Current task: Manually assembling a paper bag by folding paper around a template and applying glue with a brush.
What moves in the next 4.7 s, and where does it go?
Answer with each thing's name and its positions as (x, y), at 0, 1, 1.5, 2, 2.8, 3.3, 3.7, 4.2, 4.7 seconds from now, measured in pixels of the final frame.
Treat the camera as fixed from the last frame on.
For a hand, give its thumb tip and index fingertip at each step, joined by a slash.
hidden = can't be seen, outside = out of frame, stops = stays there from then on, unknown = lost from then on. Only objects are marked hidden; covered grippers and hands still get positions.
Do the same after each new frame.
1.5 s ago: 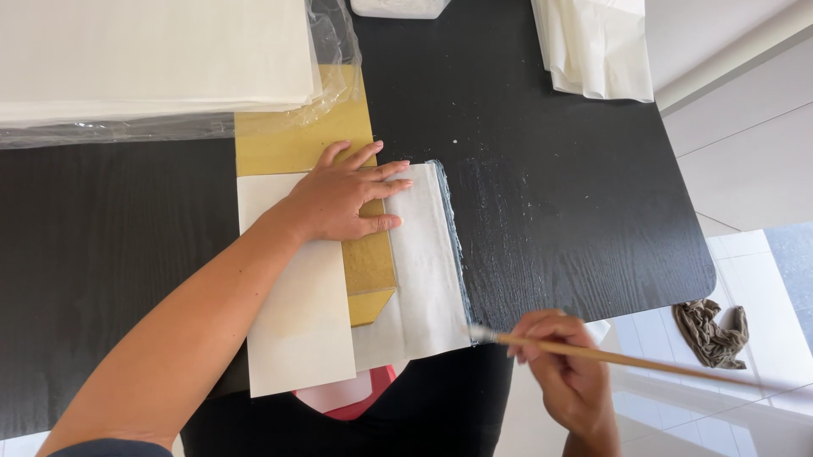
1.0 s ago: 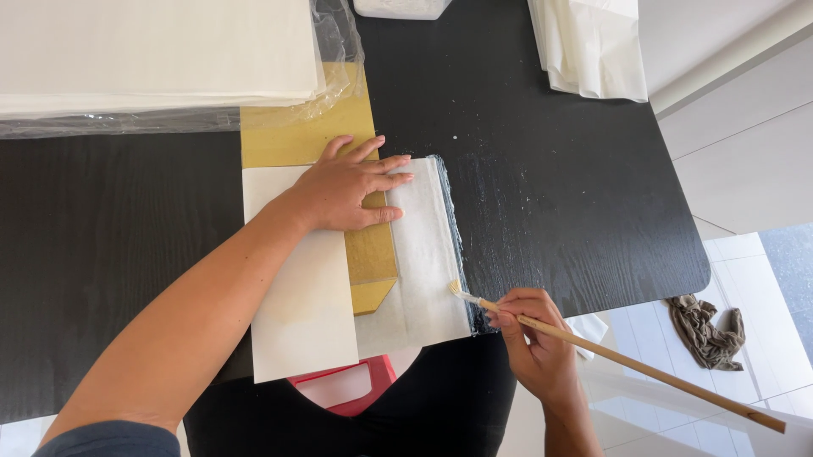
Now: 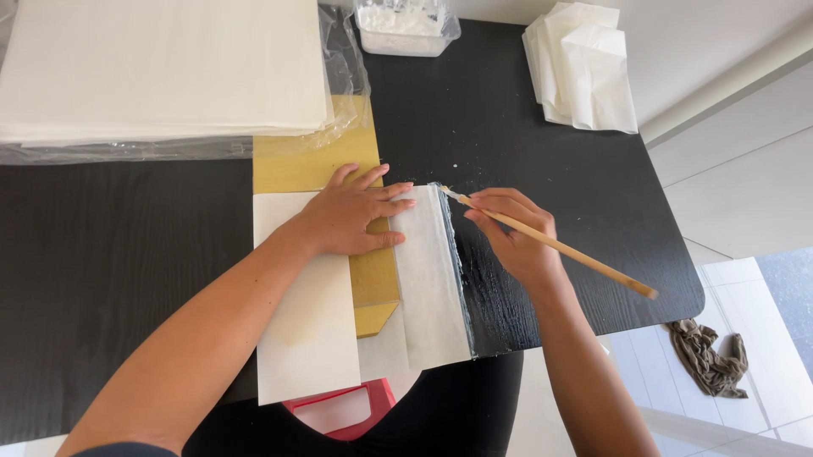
wooden-handled glue brush: (546, 240) (598, 351) (652, 316) (559, 33) (503, 7) stops
left hand: (406, 238)/(410, 207) (403, 236)/(413, 203) (403, 238)/(415, 202) (411, 240)/(414, 211) (404, 225)/(405, 175) (397, 218)/(399, 177) (395, 219)/(398, 188) (395, 220)/(399, 196) (388, 215)/(388, 220)
right hand: (469, 210)/(471, 205) (492, 334)/(486, 327) (530, 345)/(524, 332) (524, 11)/(505, 25) (405, 155)/(406, 160) (391, 162)/(406, 190) (394, 160)/(412, 192) (379, 185)/(409, 190) (408, 208)/(406, 173)

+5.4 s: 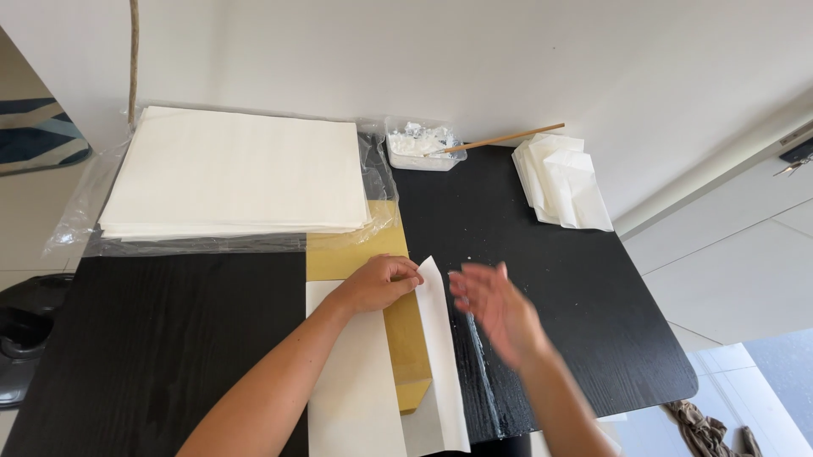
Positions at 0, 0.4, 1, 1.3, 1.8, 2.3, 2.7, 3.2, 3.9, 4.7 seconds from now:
left hand: (418, 278)/(421, 287) (374, 299)/(372, 272) (363, 392)/(353, 312) (365, 393)/(357, 304) (370, 394)/(355, 295) (371, 403)/(353, 306) (371, 402)/(354, 305) (372, 403)/(354, 307) (369, 395)/(354, 298) (370, 403)/(377, 311)
right hand: (505, 266)/(463, 266) (534, 330)/(461, 315) (518, 331)/(448, 319) (512, 332)/(445, 316) (440, 349)/(398, 325) (399, 284)/(397, 262) (398, 276)/(395, 271) (448, 286)/(437, 271) (461, 310)/(422, 298) (408, 373)/(398, 348)

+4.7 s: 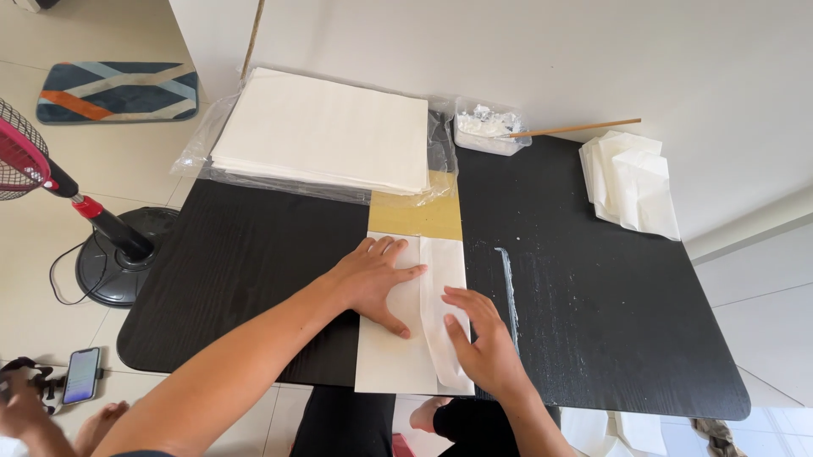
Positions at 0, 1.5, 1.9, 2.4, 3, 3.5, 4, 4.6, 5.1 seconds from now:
left hand: (409, 340)/(426, 267) (418, 433)/(434, 410) (425, 444)/(425, 403) (403, 399)/(395, 333) (410, 394)/(388, 327) (408, 391)/(388, 327) (407, 395)/(391, 343) (390, 348)/(400, 323) (409, 325)/(402, 307)
right hand: (448, 318)/(442, 297) (428, 268)/(422, 241) (430, 370)/(441, 308) (435, 444)/(431, 402) (429, 398)/(429, 361) (431, 398)/(440, 361) (461, 390)/(455, 341) (458, 359)/(448, 332) (457, 340)/(456, 316)

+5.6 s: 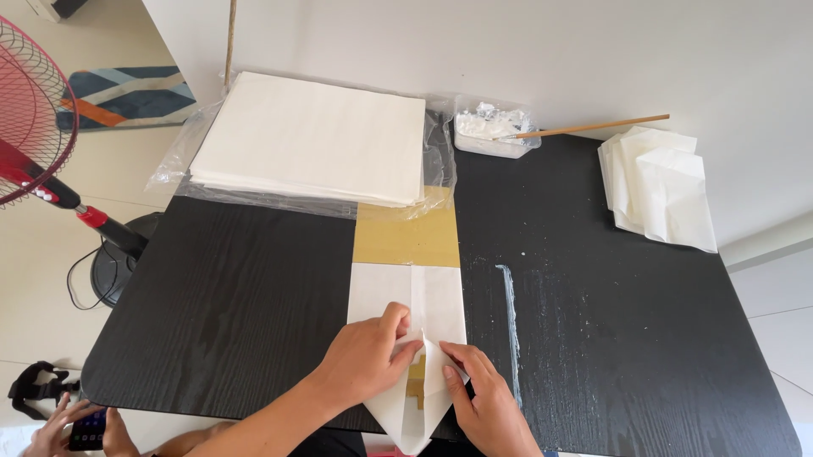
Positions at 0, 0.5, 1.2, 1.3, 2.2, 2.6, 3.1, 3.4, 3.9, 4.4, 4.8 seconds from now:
left hand: (417, 345)/(400, 330) (424, 357)/(427, 349) (428, 354)/(388, 334) (418, 383)/(376, 350) (387, 372)/(412, 338) (402, 337)/(404, 310) (424, 339)/(428, 340) (423, 344)/(441, 326) (421, 335)/(417, 336) (398, 366)/(400, 343) (401, 383)/(413, 336)
right hand: (447, 370)/(439, 346) (443, 377)/(437, 353) (449, 388)/(453, 343) (449, 384)/(450, 350) (446, 371)/(443, 341) (433, 344)/(429, 332) (438, 358)/(426, 340) (439, 362)/(430, 339) (442, 363)/(436, 334) (456, 376)/(446, 346) (444, 378)/(436, 344)

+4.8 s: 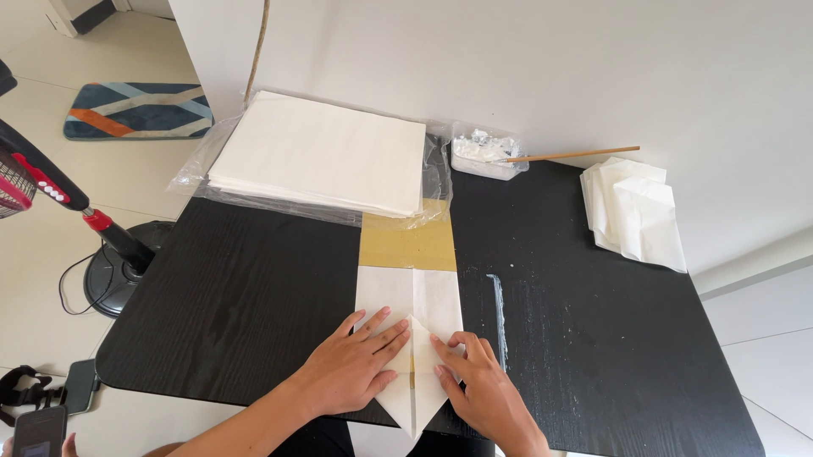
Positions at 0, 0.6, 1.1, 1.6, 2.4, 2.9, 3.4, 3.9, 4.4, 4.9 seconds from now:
left hand: (397, 375)/(410, 332) (401, 385)/(407, 317) (392, 414)/(409, 304) (402, 428)/(409, 305) (410, 419)/(385, 324) (413, 415)/(386, 314) (388, 325)/(387, 324) (394, 341)/(390, 346) (385, 418)/(406, 357) (398, 426)/(406, 379)
right hand: (439, 370)/(431, 340) (419, 361)/(418, 320) (405, 421)/(415, 308) (404, 428)/(420, 311) (411, 415)/(438, 338) (418, 379)/(438, 331) (424, 335)/(431, 334) (426, 349)/(418, 348) (428, 372)/(410, 358) (407, 423)/(407, 378)

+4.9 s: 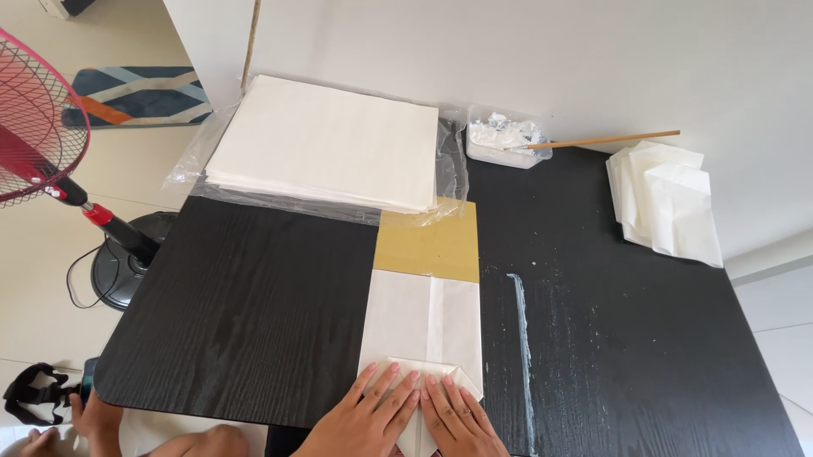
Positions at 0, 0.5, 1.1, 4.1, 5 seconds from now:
wooden-handled glue brush: (598, 140) (598, 140) (598, 140) (618, 148) (531, 251)
white paper sheet (paper bag): (423, 355) (422, 361) (423, 361) (419, 325) (422, 339)
left hand: (414, 442)/(421, 392) (409, 445)/(423, 413) (409, 438)/(392, 431) (416, 353)/(413, 358) (410, 343)/(403, 339)
right hand: (422, 438)/(421, 391) (436, 440)/(422, 413) (432, 428)/(432, 429) (643, 131)/(620, 144) (493, 282)/(497, 278)

